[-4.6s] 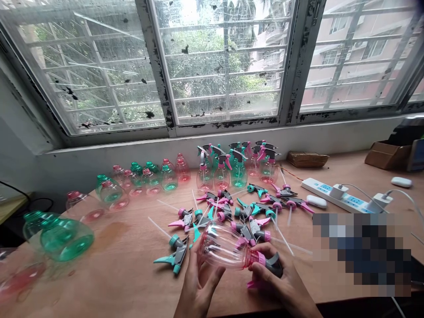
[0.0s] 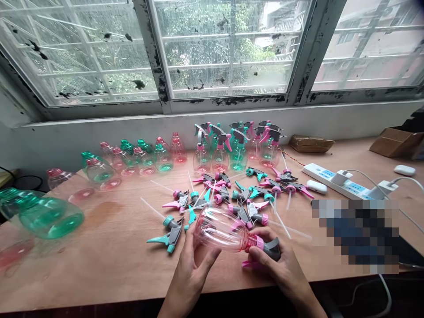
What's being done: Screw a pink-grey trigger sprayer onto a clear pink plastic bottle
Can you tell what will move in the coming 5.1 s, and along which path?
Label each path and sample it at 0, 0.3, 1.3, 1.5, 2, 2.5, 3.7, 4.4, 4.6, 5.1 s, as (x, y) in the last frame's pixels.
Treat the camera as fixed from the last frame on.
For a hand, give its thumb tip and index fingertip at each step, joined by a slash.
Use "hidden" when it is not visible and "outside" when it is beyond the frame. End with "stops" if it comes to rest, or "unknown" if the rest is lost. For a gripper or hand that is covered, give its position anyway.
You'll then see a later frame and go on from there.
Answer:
left hand: (216, 242)/(204, 217) (216, 243)/(204, 218) (216, 244)/(203, 217) (216, 244)/(202, 216) (213, 242)/(202, 214) (208, 246)/(200, 219) (206, 241)/(202, 217) (208, 244)/(200, 218) (208, 243)/(201, 218) (211, 246)/(202, 219)

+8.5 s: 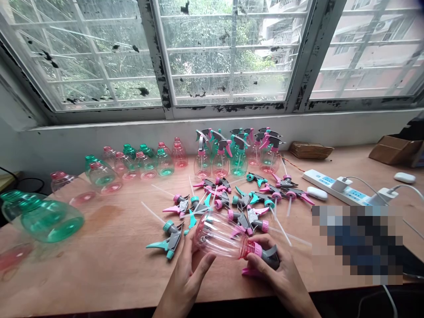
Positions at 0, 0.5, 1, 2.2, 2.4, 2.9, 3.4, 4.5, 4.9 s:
left hand: (210, 247)/(203, 225) (211, 248)/(202, 221) (210, 248)/(201, 221) (213, 249)/(203, 221) (213, 249)/(203, 221) (213, 248)/(204, 223) (212, 249)/(204, 220) (215, 250)/(207, 224) (216, 254)/(204, 223)
right hand: (248, 253)/(247, 245) (248, 253)/(247, 246) (249, 253)/(248, 245) (249, 254)/(250, 244) (250, 254)/(251, 244) (251, 257)/(252, 244) (250, 256)/(250, 242) (254, 249)/(256, 243) (252, 251)/(253, 244)

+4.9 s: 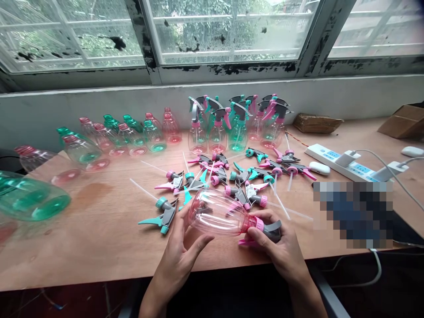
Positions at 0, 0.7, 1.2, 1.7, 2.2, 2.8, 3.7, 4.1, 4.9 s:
left hand: (209, 230)/(197, 201) (207, 228)/(196, 200) (207, 225)/(197, 202) (203, 223)/(196, 201) (207, 224)/(199, 200) (206, 225)/(197, 198) (212, 237)/(194, 201) (212, 235)/(195, 200) (210, 231)/(195, 199)
right hand: (248, 228)/(249, 220) (246, 232)/(248, 220) (241, 235)/(249, 218) (239, 236)/(247, 219) (246, 230)/(251, 219) (246, 231)/(250, 220) (242, 236)/(247, 228) (244, 234)/(248, 226) (245, 232)/(248, 224)

